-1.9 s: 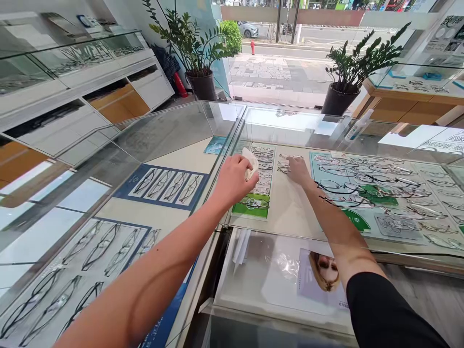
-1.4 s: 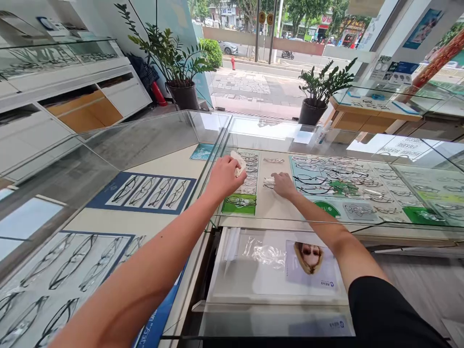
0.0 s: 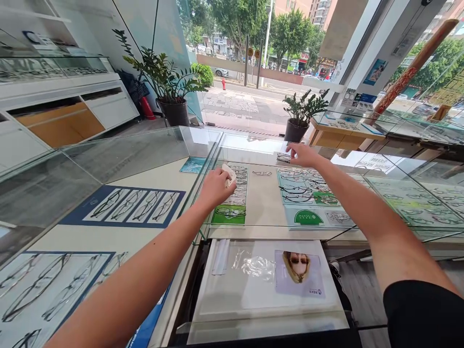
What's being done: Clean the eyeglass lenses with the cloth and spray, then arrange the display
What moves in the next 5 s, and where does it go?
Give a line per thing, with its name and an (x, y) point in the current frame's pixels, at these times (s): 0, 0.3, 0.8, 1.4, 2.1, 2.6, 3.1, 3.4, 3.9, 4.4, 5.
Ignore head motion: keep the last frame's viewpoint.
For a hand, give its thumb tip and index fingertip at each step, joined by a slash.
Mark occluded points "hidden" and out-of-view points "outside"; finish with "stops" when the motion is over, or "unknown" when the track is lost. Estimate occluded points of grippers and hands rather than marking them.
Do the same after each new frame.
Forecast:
thin pinkish eyeglasses: (262, 173) (262, 173) (262, 173) (262, 173) (262, 173) (261, 174) (262, 176) (261, 176) (261, 180) (245, 251) (258, 251)
right hand: (291, 161)/(286, 153) (291, 163)/(287, 157) (291, 166)/(287, 159) (245, 275)/(234, 287) (258, 203)/(254, 203) (260, 181)/(261, 177) (261, 186)/(262, 181) (260, 185)/(262, 180) (260, 188)/(261, 180) (262, 257)/(249, 239) (279, 259)/(269, 234)

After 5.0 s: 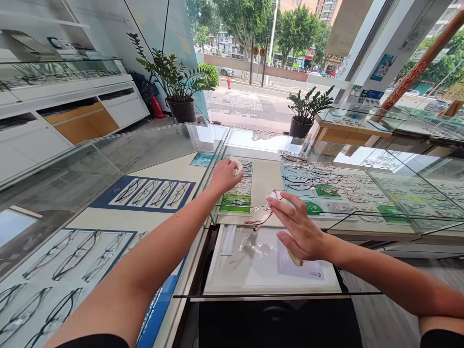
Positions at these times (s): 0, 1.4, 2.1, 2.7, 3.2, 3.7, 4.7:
thin pinkish eyeglasses: (261, 215) (289, 148) stops
small white spray bottle: (313, 149) hidden (308, 146) (343, 156) (365, 174) (364, 173) (369, 169)
right hand: (279, 232)/(271, 206) (282, 143)/(286, 149) (299, 139)/(302, 139) (343, 148)/(341, 147) (364, 165)/(362, 166) (364, 166)/(362, 165) (341, 185)/(335, 183)

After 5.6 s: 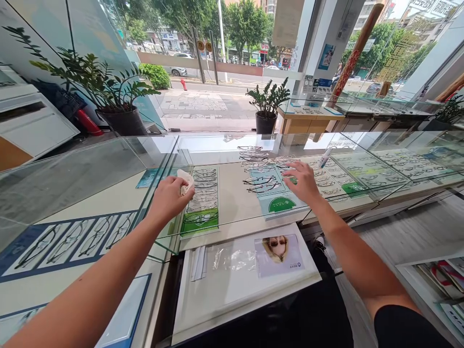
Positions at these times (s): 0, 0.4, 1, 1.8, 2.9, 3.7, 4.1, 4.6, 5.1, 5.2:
white cleaning cloth: (186, 181) (186, 180) (186, 181) (171, 178) (149, 202) stops
black-rimmed eyeglasses: (201, 218) (201, 218) (201, 218) (201, 218) (198, 239) (221, 192) (223, 189) stops
left hand: (192, 189)/(187, 187) (192, 188)/(188, 187) (192, 188)/(188, 188) (165, 177)/(160, 178) (135, 166)/(140, 181) (135, 171)/(139, 180) (137, 171)/(139, 181) stops
right hand: (285, 178)/(282, 178) (265, 184)/(260, 186) (283, 166)/(280, 166) (254, 206)/(247, 211) (207, 236)/(208, 240) (227, 189)/(227, 193) (229, 186)/(230, 187) (191, 280)/(216, 276) (211, 216)/(222, 223) (209, 209)/(219, 218)

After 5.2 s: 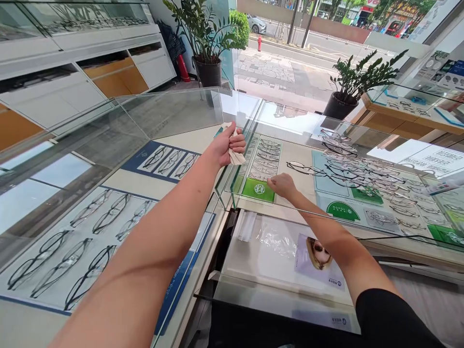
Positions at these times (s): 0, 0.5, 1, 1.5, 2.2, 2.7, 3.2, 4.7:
bunch of thin metal eyeglasses: (265, 169) (265, 171) (264, 170) (265, 168) (264, 258) (300, 146) (299, 151) (302, 156)
right hand: (268, 179)/(274, 191) (263, 173)/(267, 180) (262, 177)/(263, 175) (267, 172)/(264, 172) (276, 264)/(278, 255) (307, 151)/(311, 147) (304, 154)/(304, 152) (280, 193)/(274, 195)

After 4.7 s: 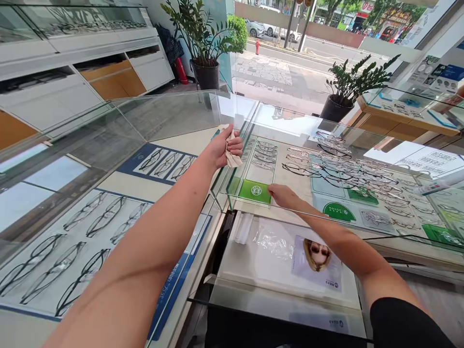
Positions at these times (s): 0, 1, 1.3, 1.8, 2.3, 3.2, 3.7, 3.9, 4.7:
bunch of dark thin eyeglasses: (265, 159) (263, 157) (259, 190) (300, 223) (298, 136) (299, 140) stops
right hand: (276, 195)/(271, 197) (265, 164)/(260, 158) (268, 193)/(261, 185) (302, 216)/(294, 210) (301, 141)/(296, 132) (301, 148)/(297, 138) (276, 194)/(261, 199) (265, 246)/(251, 252) (264, 156)/(264, 153)

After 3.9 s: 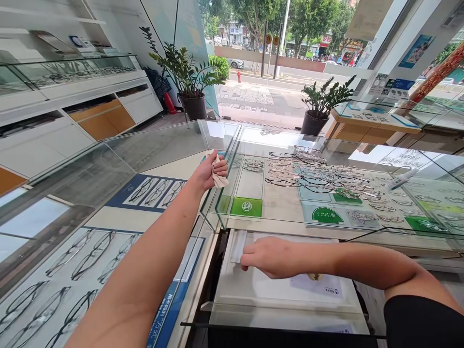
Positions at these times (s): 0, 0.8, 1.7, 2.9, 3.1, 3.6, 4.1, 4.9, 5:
bunch of black and teal eyeglasses: (253, 166) (252, 167) hidden (262, 257) (280, 287) (278, 137) (277, 139) (278, 143) (278, 143)
right hand: (258, 260)/(245, 268) (252, 172)/(252, 170) unknown

